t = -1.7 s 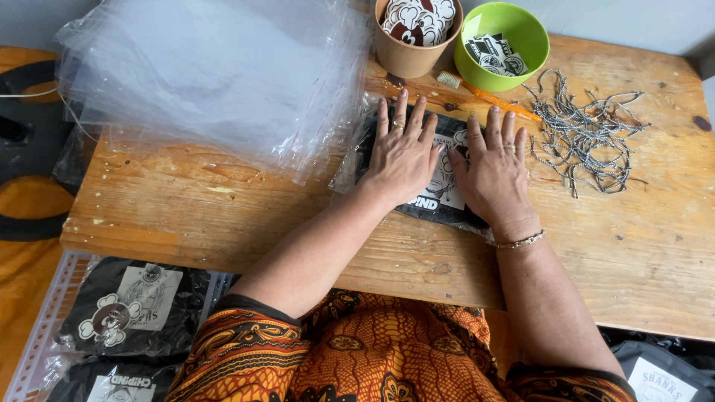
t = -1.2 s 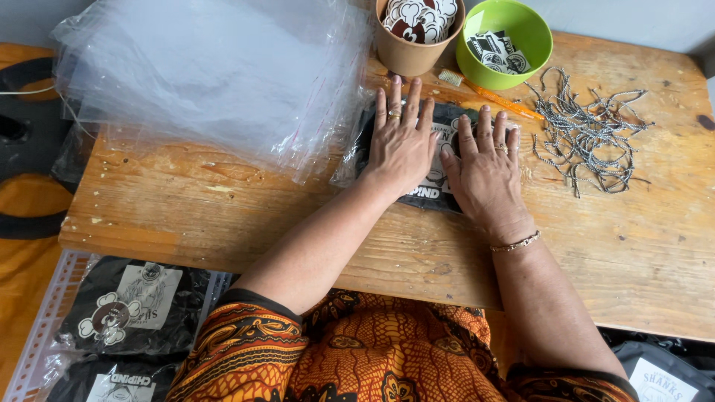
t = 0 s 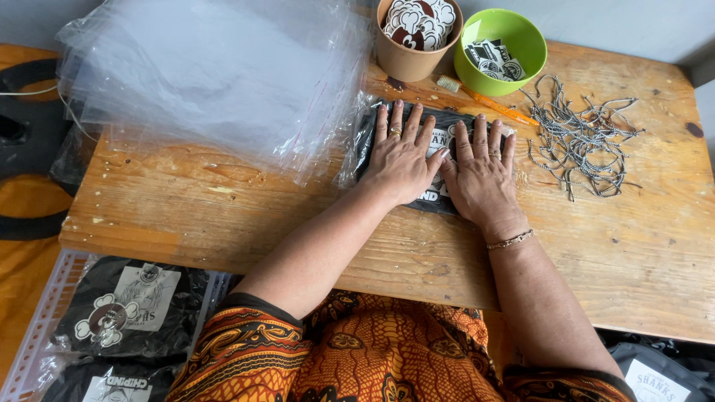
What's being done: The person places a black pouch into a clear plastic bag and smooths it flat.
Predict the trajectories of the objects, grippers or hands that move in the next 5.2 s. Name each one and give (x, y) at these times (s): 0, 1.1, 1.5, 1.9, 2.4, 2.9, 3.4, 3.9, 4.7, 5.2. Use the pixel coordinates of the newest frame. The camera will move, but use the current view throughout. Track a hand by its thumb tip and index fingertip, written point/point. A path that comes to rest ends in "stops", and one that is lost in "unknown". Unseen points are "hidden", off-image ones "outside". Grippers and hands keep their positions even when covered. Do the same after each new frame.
left hand: (447, 150)/(432, 120) (446, 149)/(432, 121) (444, 153)/(431, 120) (445, 153)/(432, 121) (443, 155)/(430, 121) (444, 156)/(431, 121) (441, 142)/(415, 116) (437, 146)/(425, 115) (438, 146)/(427, 115) (451, 151)/(433, 124)
right hand: (438, 155)/(460, 124) (443, 154)/(462, 121) (461, 154)/(476, 121) (455, 151)/(464, 118) (481, 150)/(490, 121) (481, 148)/(482, 128) (460, 148)/(479, 121) (448, 146)/(466, 120) (443, 152)/(461, 122) (440, 162)/(439, 133)

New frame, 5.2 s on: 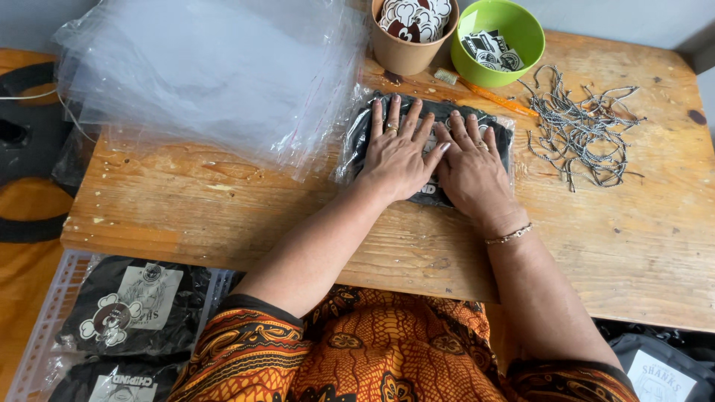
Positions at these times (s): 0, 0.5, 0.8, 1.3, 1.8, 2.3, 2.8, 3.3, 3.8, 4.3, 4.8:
black pouch in clear plastic bag: (430, 153) (429, 152) (429, 153) (432, 156) (435, 162) (442, 202) (443, 202) (437, 197) (430, 193) stops
left hand: (450, 143)/(432, 117) (448, 150)/(431, 117) (445, 149)/(430, 117) (429, 124)/(407, 96) (431, 130)/(397, 111) (426, 118)/(405, 123) (421, 116)/(411, 115) (394, 101)/(395, 103) (391, 99)/(392, 78) (406, 114)/(367, 98) (396, 96)/(393, 103)
right hand: (438, 155)/(438, 126) (457, 141)/(473, 117) (480, 147)/(501, 120) (482, 144)/(502, 111) (486, 155)/(508, 129) (446, 144)/(448, 117) (476, 138)/(490, 112) (481, 128)/(487, 113) (481, 126)/(490, 110) (481, 120)/(500, 109) (481, 128)/(496, 109)

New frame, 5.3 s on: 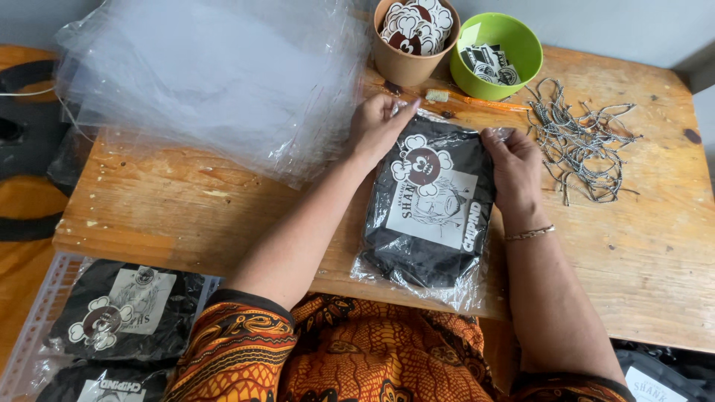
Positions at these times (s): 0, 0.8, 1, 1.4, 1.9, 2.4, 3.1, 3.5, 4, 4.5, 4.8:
left hand: (418, 108)/(405, 113) (424, 151)/(436, 119) (427, 153)/(428, 118) (429, 166)/(428, 119) (426, 166)/(424, 125) (430, 161)/(426, 121) (424, 153)/(424, 119) (433, 140)/(415, 100) (442, 146)/(409, 105) (463, 167)/(438, 119) (455, 165)/(427, 115)
right hand: (487, 131)/(488, 139) (440, 159)/(445, 116) (431, 162)/(442, 123) (398, 176)/(432, 128) (399, 168)/(431, 124) (403, 176)/(432, 133) (428, 162)/(443, 129) (428, 164)/(439, 131) (428, 165)/(441, 131) (432, 168)/(440, 130) (435, 164)/(443, 127)

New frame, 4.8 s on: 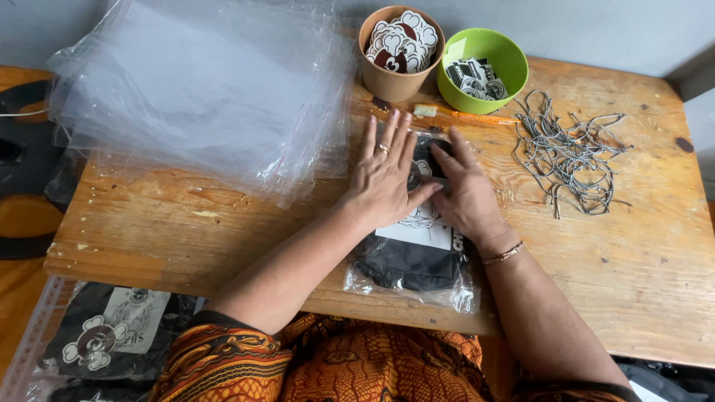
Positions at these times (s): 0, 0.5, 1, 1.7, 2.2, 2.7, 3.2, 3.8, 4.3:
left hand: (442, 183)/(414, 131) (451, 201)/(434, 148) (451, 203)/(434, 149) (451, 204)/(435, 149) (451, 204)/(435, 150) (450, 204)/(435, 150) (452, 204)/(435, 152) (450, 206)/(437, 150) (428, 194)/(436, 155)
right hand: (424, 179)/(431, 142) (469, 138)/(467, 132) (470, 134)/(470, 139) (478, 131)/(478, 154) (471, 133)/(479, 133) (467, 138)/(489, 138) (474, 137)/(480, 131) (481, 135)/(484, 125) (427, 184)/(446, 160)

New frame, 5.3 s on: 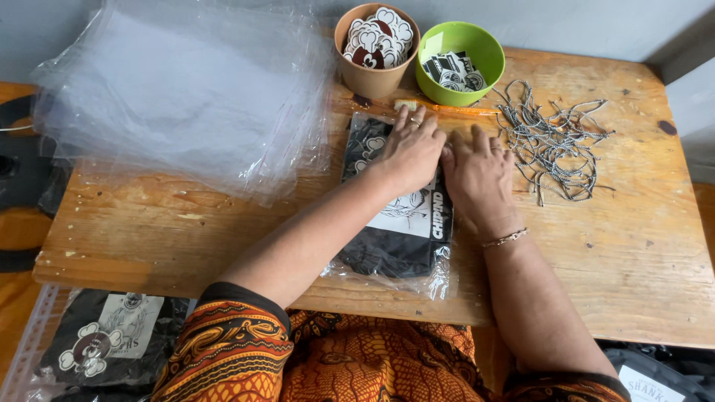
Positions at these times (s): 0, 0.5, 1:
left hand: (429, 156)/(438, 141) (448, 165)/(445, 133) (450, 167)/(447, 131)
right hand: (445, 146)/(451, 134) (454, 134)/(461, 122) (460, 130)/(460, 123)

